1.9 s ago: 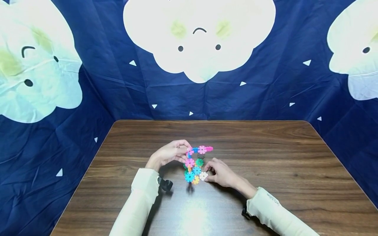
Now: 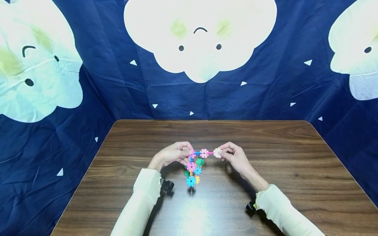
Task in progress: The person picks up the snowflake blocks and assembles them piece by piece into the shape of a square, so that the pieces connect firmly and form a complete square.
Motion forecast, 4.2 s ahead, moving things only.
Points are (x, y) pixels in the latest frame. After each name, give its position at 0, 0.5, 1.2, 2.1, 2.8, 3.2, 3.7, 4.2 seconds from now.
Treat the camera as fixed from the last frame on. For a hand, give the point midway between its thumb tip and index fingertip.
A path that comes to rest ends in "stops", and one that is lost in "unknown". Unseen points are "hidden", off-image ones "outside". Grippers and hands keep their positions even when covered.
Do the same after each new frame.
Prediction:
multicolored snowflake block assembly: (204, 153) (204, 154) (204, 155) (201, 167) (196, 182) (195, 182) stops
white snowflake block: (217, 153) (217, 153) (216, 152) (209, 157) (200, 168) (199, 169) stops
left hand: (188, 154) (187, 155) (187, 157) (186, 177) (190, 168) (191, 170) (188, 172) (188, 172)
right hand: (214, 152) (214, 151) (212, 151) (204, 155) (194, 165) (194, 166) (200, 153) (198, 155)

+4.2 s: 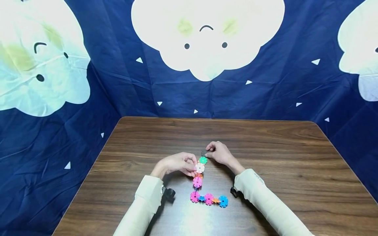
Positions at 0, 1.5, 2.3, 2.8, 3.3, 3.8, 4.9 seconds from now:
gray snowflake block: (204, 153) (211, 152) (205, 164) (206, 166) (205, 167) (203, 166) (203, 164)
right hand: (201, 153) (206, 153) (201, 167) stops

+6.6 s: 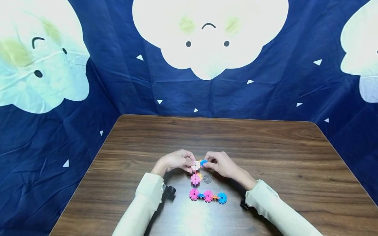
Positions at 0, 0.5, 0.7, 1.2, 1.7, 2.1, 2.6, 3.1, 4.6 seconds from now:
right hand: (199, 166) (200, 169) (200, 169) (200, 169) (199, 169) (197, 169) (206, 164) (207, 164) (202, 167)

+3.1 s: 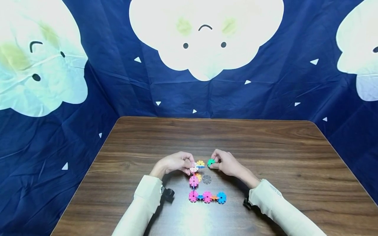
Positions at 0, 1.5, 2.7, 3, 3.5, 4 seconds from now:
white snowflake block: (194, 168) (193, 168) (187, 169) (188, 169) stops
blue snowflake block: (200, 167) (199, 167) (194, 169) (193, 168) stops
green snowflake block: (211, 163) (205, 167) (200, 169) (200, 168) (198, 166) (198, 166)
left hand: (189, 167) (187, 168) (182, 169) stops
right hand: (206, 165) (200, 168) (198, 165) (201, 165) (202, 165) (201, 168)

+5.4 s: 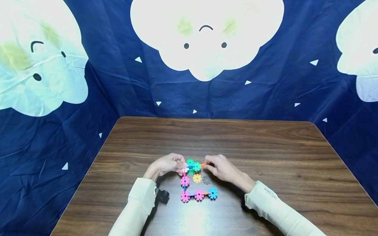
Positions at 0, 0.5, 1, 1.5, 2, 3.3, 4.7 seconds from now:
multicolored snowflake block assembly: (185, 182) (184, 183) (178, 181) stops
white snowflake block: (184, 168) (184, 169) (177, 168) stops
blue snowflake block: (191, 168) (190, 169) (183, 165) (178, 166) stops
green snowflake block: (197, 167) (196, 169) (189, 164) (185, 165) stops
orange snowflake block: (204, 165) (203, 166) (197, 164) (192, 164) stops
green snowflake block: (190, 162) (190, 162) (190, 162) (190, 162) (194, 161) (200, 162) (197, 162)
left hand: (179, 168) (178, 169) (171, 168) (167, 168) stops
right hand: (198, 168) (197, 169) (192, 165) (187, 161) (190, 161) (196, 162) (192, 162)

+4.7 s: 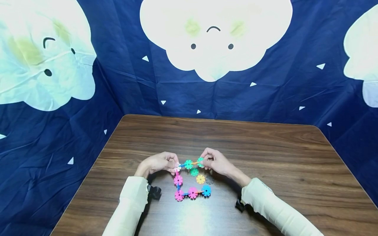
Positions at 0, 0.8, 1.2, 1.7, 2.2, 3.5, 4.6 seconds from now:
multicolored snowflake block assembly: (178, 180) (179, 185) (177, 187) (176, 188) (176, 189) (186, 197) (190, 198)
white snowflake block: (177, 167) (174, 171) (171, 175) (170, 176) (168, 178) (174, 190) (177, 194)
blue snowflake block: (183, 166) (180, 168) (177, 171) (175, 172) (173, 173) (177, 183) (179, 186)
green snowflake block: (188, 165) (186, 166) (182, 168) (181, 168) (179, 169) (180, 176) (181, 178)
orange snowflake block: (195, 163) (192, 163) (188, 164) (185, 163) (183, 164) (183, 169) (183, 171)
green snowflake block: (201, 162) (197, 160) (193, 160) (190, 159) (188, 160) (186, 163) (185, 165)
green snowflake block: (194, 172) (194, 172) (194, 172) (194, 172) (198, 164) (193, 163) (192, 166)
left hand: (171, 167) (179, 164) (177, 167) (174, 167) (177, 164) (178, 165) (178, 167)
right hand: (196, 162) (191, 158) (191, 155) (189, 173) (194, 167) (188, 168) (187, 170)

